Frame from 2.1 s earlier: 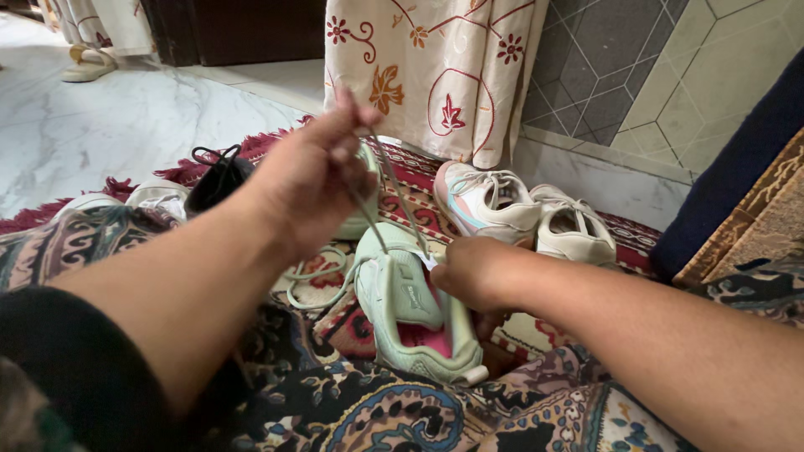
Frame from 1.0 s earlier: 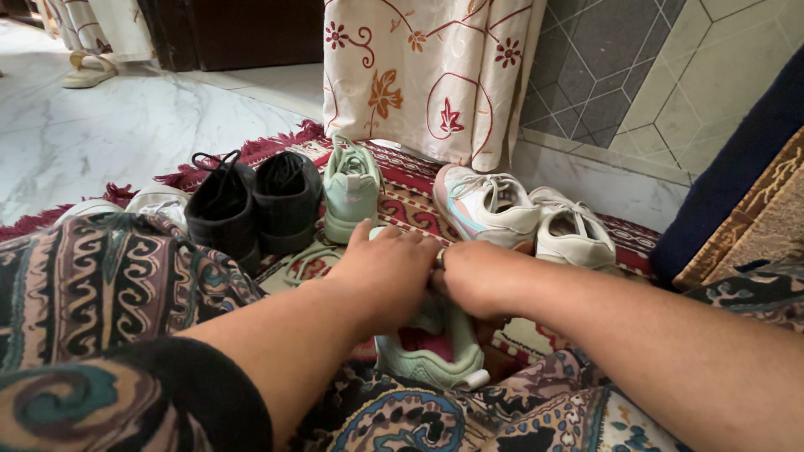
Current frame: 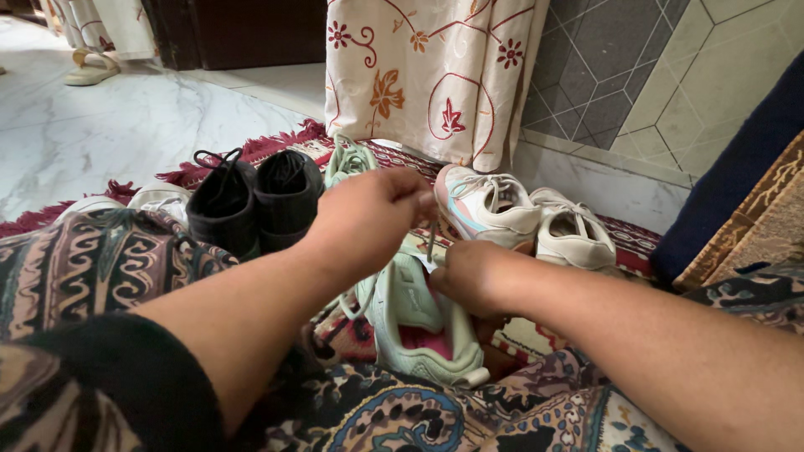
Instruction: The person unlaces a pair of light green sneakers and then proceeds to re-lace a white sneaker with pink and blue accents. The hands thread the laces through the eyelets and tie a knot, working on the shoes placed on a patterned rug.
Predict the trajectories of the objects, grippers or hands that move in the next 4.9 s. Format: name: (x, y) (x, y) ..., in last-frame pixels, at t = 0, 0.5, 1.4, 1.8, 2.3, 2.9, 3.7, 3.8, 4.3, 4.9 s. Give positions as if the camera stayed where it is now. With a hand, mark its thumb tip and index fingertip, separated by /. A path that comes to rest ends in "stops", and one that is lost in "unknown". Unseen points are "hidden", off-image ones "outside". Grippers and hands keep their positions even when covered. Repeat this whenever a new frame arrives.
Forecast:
light green shoelace: (364, 289) (381, 241) (352, 280) (345, 259) (421, 261) (303, 266) (428, 248) (429, 247) (431, 241) (364, 247)
left hand: (427, 202)/(431, 202) (379, 126)/(400, 145) (362, 236)/(343, 245) (322, 219)/(289, 204) (411, 240)/(413, 221) (400, 273)/(402, 268) (428, 216)/(430, 225) (429, 212)/(430, 223) (431, 193)/(441, 207) (370, 108)/(389, 122)
right hand: (458, 295)/(453, 288) (440, 274)/(469, 307) (440, 290)/(449, 291) (435, 283)/(454, 290) (439, 294)/(445, 291) (441, 291)/(447, 295) (440, 290)/(446, 294) (443, 293)/(447, 293) (438, 282)/(457, 291) (438, 274)/(468, 307)

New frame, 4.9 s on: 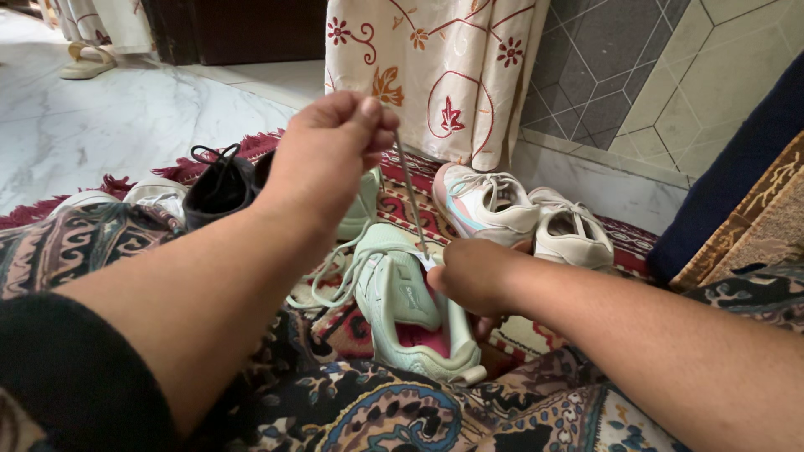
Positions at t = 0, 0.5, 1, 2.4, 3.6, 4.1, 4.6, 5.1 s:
light green shoelace: (364, 245) (336, 266) (297, 257) (336, 320) stops
left hand: (372, 104)/(390, 118) (291, 206)/(246, 174) (402, 265)/(392, 266) (415, 268)/(417, 267) (413, 268)/(413, 277) (409, 273)/(409, 287) (428, 267)/(398, 287) (420, 278)/(399, 282)
right hand: (439, 273)/(468, 306) (440, 290)/(453, 291) (435, 287)/(451, 290) (431, 278)/(445, 253) (434, 280)/(439, 253) (437, 281)/(438, 254) (435, 277)/(441, 252) (436, 281)/(440, 259)

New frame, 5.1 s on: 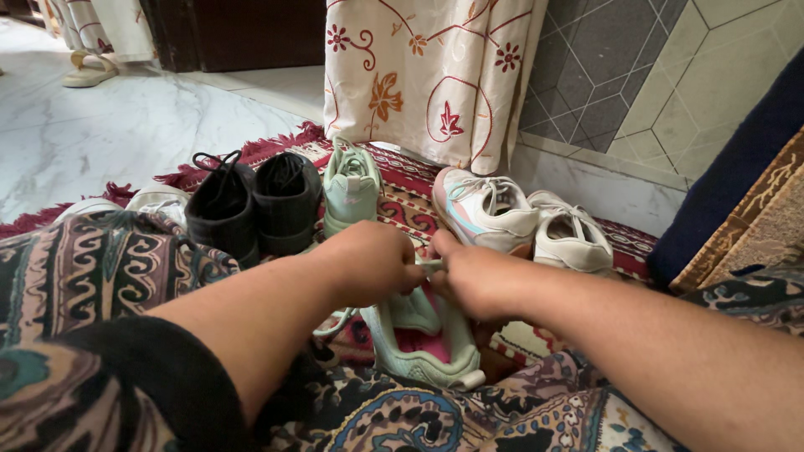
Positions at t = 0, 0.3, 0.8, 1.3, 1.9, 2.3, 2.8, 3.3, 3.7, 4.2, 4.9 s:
light green shoelace: (334, 323) (331, 316) (330, 308) (349, 289) (352, 285) (344, 279) (348, 280) (342, 284) (343, 292) (359, 278) (355, 301)
left hand: (418, 281)/(398, 286) (419, 286)/(400, 286) (413, 274)/(399, 288) (418, 233)/(418, 252) (402, 215)/(400, 240) (353, 184)/(348, 212) (345, 226)/(299, 231) (336, 210)/(336, 202) (392, 260)/(348, 278) (384, 233)/(366, 255) (421, 255)/(364, 266)

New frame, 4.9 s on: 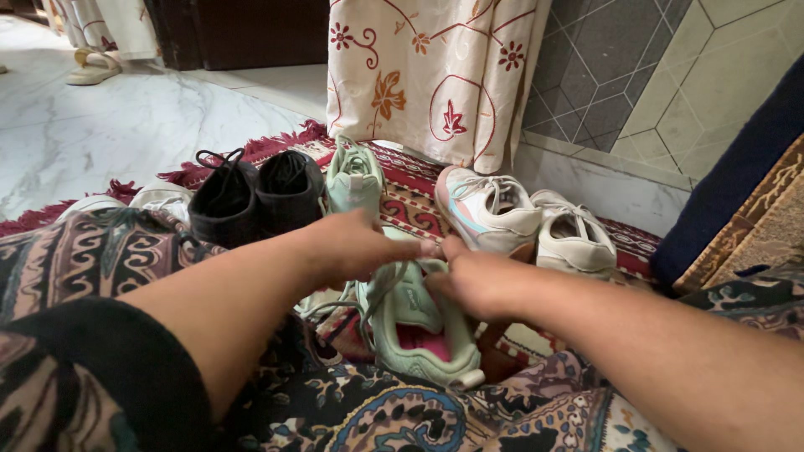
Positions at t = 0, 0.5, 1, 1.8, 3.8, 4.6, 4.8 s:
light green shoelace: (358, 299) (357, 301) (341, 315) (552, 147) (478, 151) (383, 309) (388, 302)
left hand: (425, 254)/(368, 265) (403, 247)/(373, 260) (416, 263)/(407, 249) (425, 279)/(394, 241) (423, 291)/(387, 262) (405, 289)/(383, 245) (410, 290)/(387, 255)
right hand: (432, 283)/(449, 255) (415, 284)/(410, 223) (409, 260)/(407, 253) (678, 44)/(660, 47) (518, 10)/(499, 25) (397, 265)/(404, 258) (394, 251)/(399, 257)

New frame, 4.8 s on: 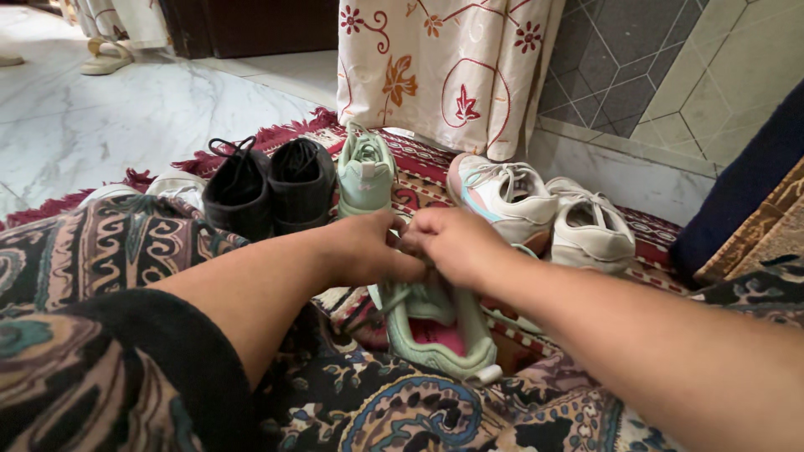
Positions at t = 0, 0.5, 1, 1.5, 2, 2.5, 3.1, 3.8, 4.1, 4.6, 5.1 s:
light green sneaker: (430, 316) (430, 309) (408, 312) (443, 302) stops
light green shoelace: (400, 291) (406, 254) (472, 252) (412, 233) (434, 157) (453, 174) (427, 190) (426, 140) (475, 148) (459, 163) (404, 163)
left hand: (422, 279)/(398, 243) (417, 283)/(404, 254) (370, 292)/(357, 258) (429, 205)/(426, 207) (323, 96)/(337, 122) (399, 156)/(375, 143) (403, 131)/(404, 186) (252, 119)/(282, 162) (379, 151)/(343, 170) (470, 188)/(463, 219) (347, 86)/(377, 120)
right hand: (406, 240)/(410, 245) (418, 231)/(415, 243) (492, 189)/(476, 199) (436, 174)/(428, 194) (517, 158)/(521, 168) (473, 159)/(468, 172) (429, 158)/(416, 181) (526, 83)/(494, 121) (507, 59)/(479, 99) (548, 33)/(511, 74) (479, 132)/(477, 161)

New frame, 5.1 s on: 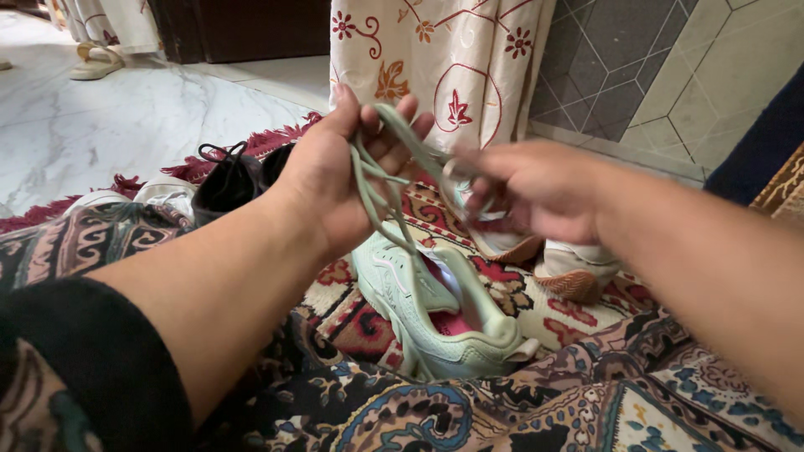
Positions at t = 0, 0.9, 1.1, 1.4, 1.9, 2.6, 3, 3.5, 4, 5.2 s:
light green sneaker: (433, 305) (433, 305) (433, 305) (433, 305) (433, 305) (434, 301) (454, 195) (475, 125) (430, 160) (430, 160)
light green shoelace: (396, 169) (443, 249) (451, 284) (442, 285) (438, 275) stops
white sneaker with pink and blue accents: (492, 226) (492, 226) (492, 226) (492, 226) (492, 226) (492, 226) (492, 226) (492, 226) (500, 195) (399, 320)
left hand: (338, 93)/(368, 127) (392, 152)/(415, 178) (444, 188)/(453, 216) (443, 205)/(438, 225) (411, 213)/(400, 216) (379, 220)/(369, 226) (414, 211)/(408, 225) (470, 155)/(471, 169) (417, 208)/(413, 219) (393, 255)/(382, 252)
right hand: (470, 138)/(469, 167) (468, 188)/(462, 212) (463, 205)/(456, 230) (460, 222)/(461, 245) (460, 232)/(453, 248) (466, 278)/(480, 297) (494, 176)/(502, 190) (497, 109)/(503, 121) (524, 221)/(535, 200) (440, 272)/(453, 265)

